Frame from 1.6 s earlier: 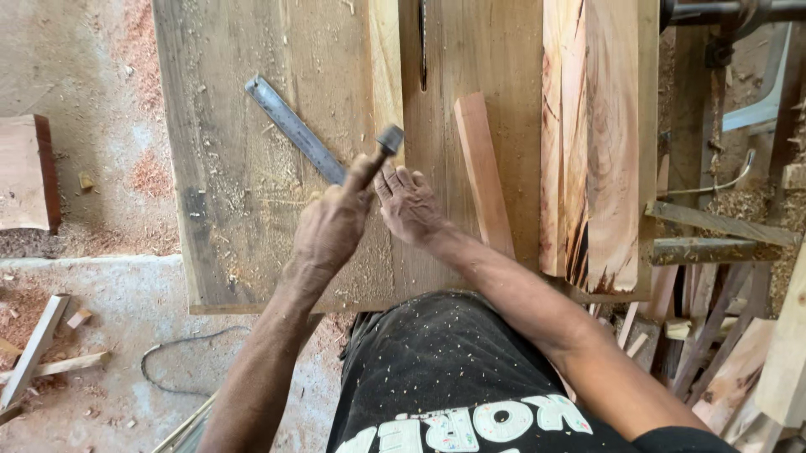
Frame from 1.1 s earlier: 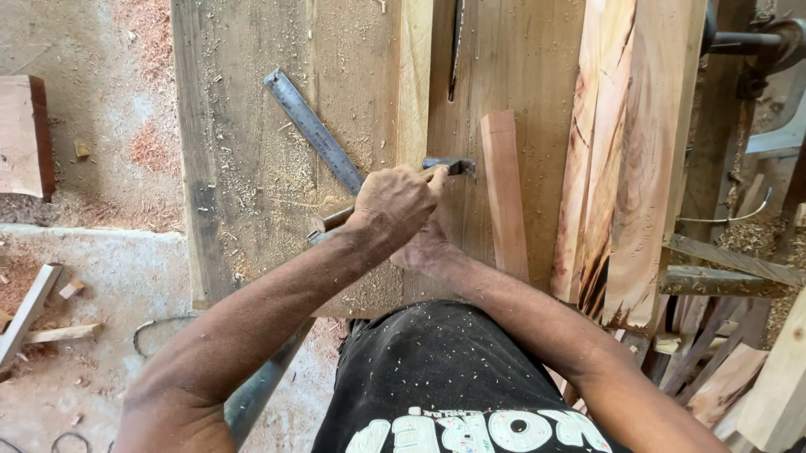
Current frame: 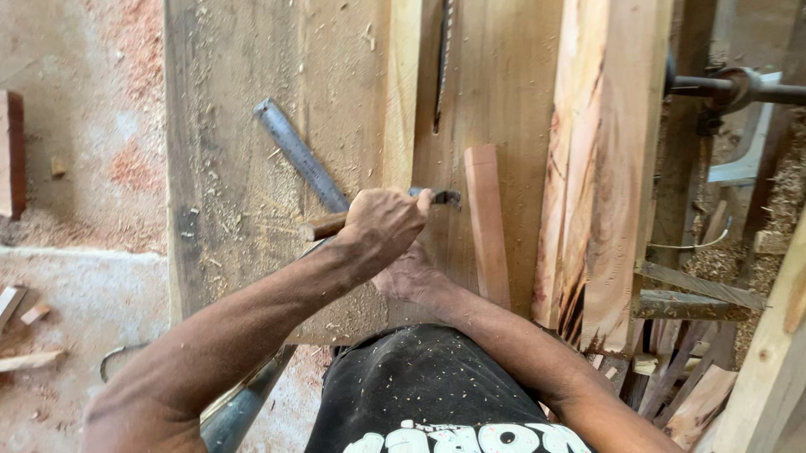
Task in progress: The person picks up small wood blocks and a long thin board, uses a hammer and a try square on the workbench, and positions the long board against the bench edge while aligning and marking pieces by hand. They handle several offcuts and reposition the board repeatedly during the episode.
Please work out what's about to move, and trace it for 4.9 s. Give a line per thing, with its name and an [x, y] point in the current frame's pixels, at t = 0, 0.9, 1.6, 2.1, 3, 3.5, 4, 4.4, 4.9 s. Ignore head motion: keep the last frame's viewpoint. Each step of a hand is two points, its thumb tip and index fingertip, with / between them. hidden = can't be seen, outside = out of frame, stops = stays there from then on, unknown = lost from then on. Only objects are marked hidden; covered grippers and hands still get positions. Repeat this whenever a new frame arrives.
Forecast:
claw hammer: [382, 214] [304, 241] outside [359, 2] [343, 79] [389, 188] [482, 178] [397, 183] [399, 194]
left hand: [404, 207]/[420, 182] [311, 234]/[296, 203] outside outside [345, 87]/[328, 42] [376, 194]/[408, 165] [448, 185]/[498, 175] [408, 183]/[438, 167] [393, 185]/[431, 170]
right hand: [370, 265]/[368, 244] [379, 188]/[376, 169] [375, 160]/[370, 132] [373, 165]/[368, 136] [366, 154]/[366, 128] [368, 241]/[373, 210] [350, 259]/[351, 216] [357, 269]/[362, 211] [360, 269]/[367, 211]

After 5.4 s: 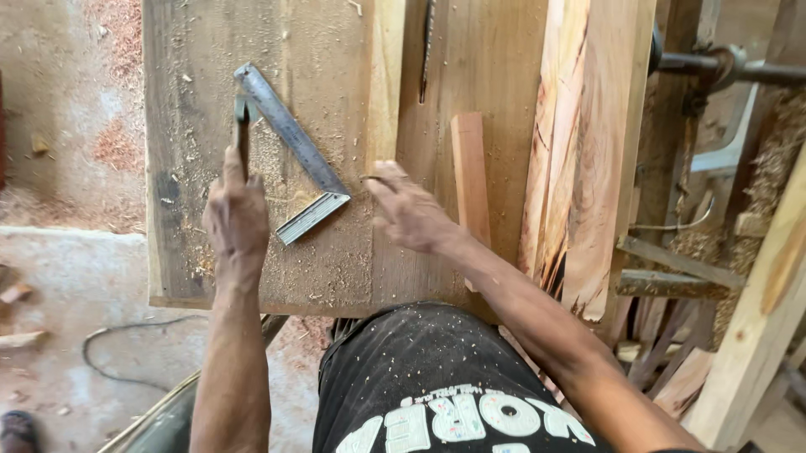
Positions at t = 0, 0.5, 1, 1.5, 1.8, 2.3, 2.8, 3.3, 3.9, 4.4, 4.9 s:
claw hammer: [239, 170] [225, 231] [227, 235] [227, 235] [227, 235] [227, 235] [227, 235] [221, 216] [334, 168] [417, 168] [387, 190]
short reddish wood block: [471, 189] [474, 196] [445, 196] [331, 158] [295, 145] [287, 152] stops
left hand: [261, 178]/[233, 147] [261, 235]/[236, 220] [369, 252]/[362, 234] [364, 237]/[332, 206] [296, 226]/[267, 200] [406, 253]/[397, 230] [259, 232]/[250, 229] [236, 219]/[216, 220] [340, 180]/[319, 180] [428, 179]/[400, 183] [386, 199]/[367, 200]
right hand: [378, 224]/[374, 180] [455, 218]/[501, 178] [439, 221]/[459, 204] [335, 190]/[343, 174] [434, 237]/[441, 214] [552, 250]/[620, 218] [556, 250]/[619, 219] [420, 238]/[425, 223] [309, 166]/[312, 130] [300, 192]/[309, 152] [297, 197]/[307, 155]

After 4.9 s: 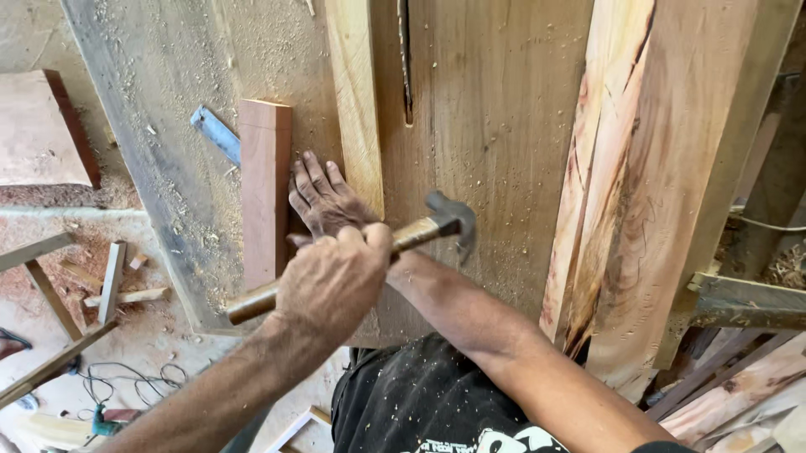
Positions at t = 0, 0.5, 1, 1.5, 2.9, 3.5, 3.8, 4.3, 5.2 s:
claw hammer: [365, 255] [335, 298] [196, 282] [223, 289] stops
left hand: [370, 257]/[349, 260] [348, 314]/[336, 319] [213, 283]/[204, 291] [347, 276]/[333, 260] [805, 315]/[782, 304] outside outside outside outside
right hand: [287, 241]/[293, 186] [295, 229]/[308, 182] [563, 231]/[606, 214] [587, 274]/[699, 247] [704, 324]/[700, 312] [710, 291]/[684, 289] [749, 279]/[711, 272] [731, 270]/[710, 270] [727, 269]/[712, 278]

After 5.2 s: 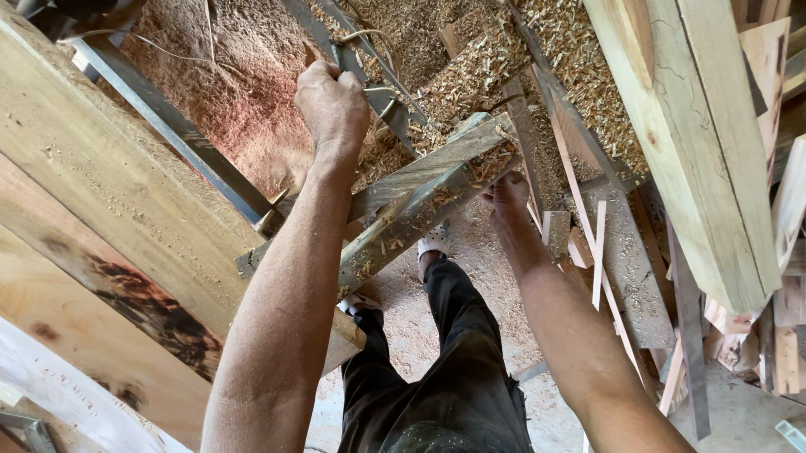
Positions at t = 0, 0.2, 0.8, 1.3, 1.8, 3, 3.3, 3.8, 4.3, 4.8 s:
long pale wooden board: [730, 138] [730, 138] [730, 138] [712, 121] [755, 105] [212, 452] outside [218, 415] [188, 393] [89, 385]
thin metal pin on a cord: [336, 58] [336, 58] [374, 34] [389, 30] [389, 30] hidden hidden hidden hidden hidden
left hand: [342, 65]/[353, 59] [340, 65]/[352, 60] [390, 18]/[387, 19] [390, 161]/[383, 157] [461, 367]/[458, 348] outside outside outside outside outside
right hand: [488, 151]/[490, 168] [480, 153]/[482, 169] [492, 155]/[497, 162] [684, 159]/[775, 127] [764, 156]/[771, 136] outside outside outside/[172, 414] [133, 444]/[133, 381] [16, 446]/[28, 359]

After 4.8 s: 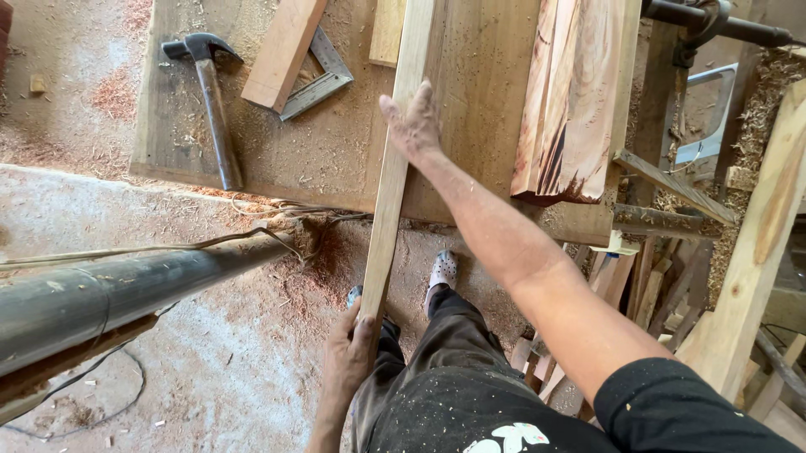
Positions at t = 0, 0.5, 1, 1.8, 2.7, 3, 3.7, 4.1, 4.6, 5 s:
long pale wooden board: [405, 113] [414, 61] [416, 38] [416, 26] [415, 27] [416, 25] [410, 55] [394, 163] [372, 250] [399, 226]
left hand: [368, 319]/[358, 300] [383, 238]/[369, 227] [385, 222]/[370, 215] [386, 173]/[378, 167] [389, 147]/[380, 142] [398, 140]/[380, 134] [397, 197]/[383, 196] [374, 361]/[354, 346] [346, 440]/[330, 408] [344, 390]/[322, 354]
right hand: [373, 88]/[426, 66] [367, 107]/[428, 80] [373, 115]/[421, 86] [411, 91]/[439, 76] [431, 188]/[453, 152] [430, 186]/[454, 149] [430, 180]/[453, 146] [428, 181]/[448, 157] [367, 263]/[358, 253] [401, 249]/[406, 212]

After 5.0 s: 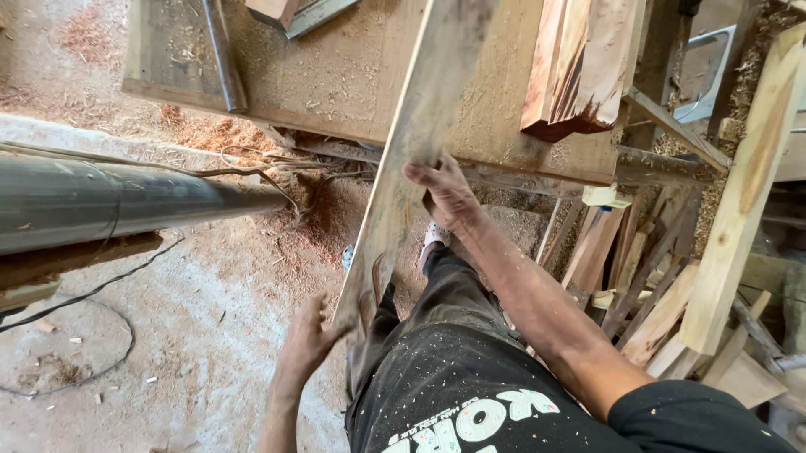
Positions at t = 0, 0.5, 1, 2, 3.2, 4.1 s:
long pale wooden board: [409, 157] [318, 174] [537, 223] [401, 138] outside [385, 160]
left hand: [350, 323]/[327, 291] [212, 215]/[262, 196] [284, 351]/[324, 337] [373, 306]/[360, 287] [425, 46]/[395, 44] [359, 360]/[325, 333]
right hand: [415, 174]/[416, 144] [478, 247]/[478, 211] [519, 236]/[508, 226] [394, 138]/[422, 98] outside [409, 165]/[383, 168]

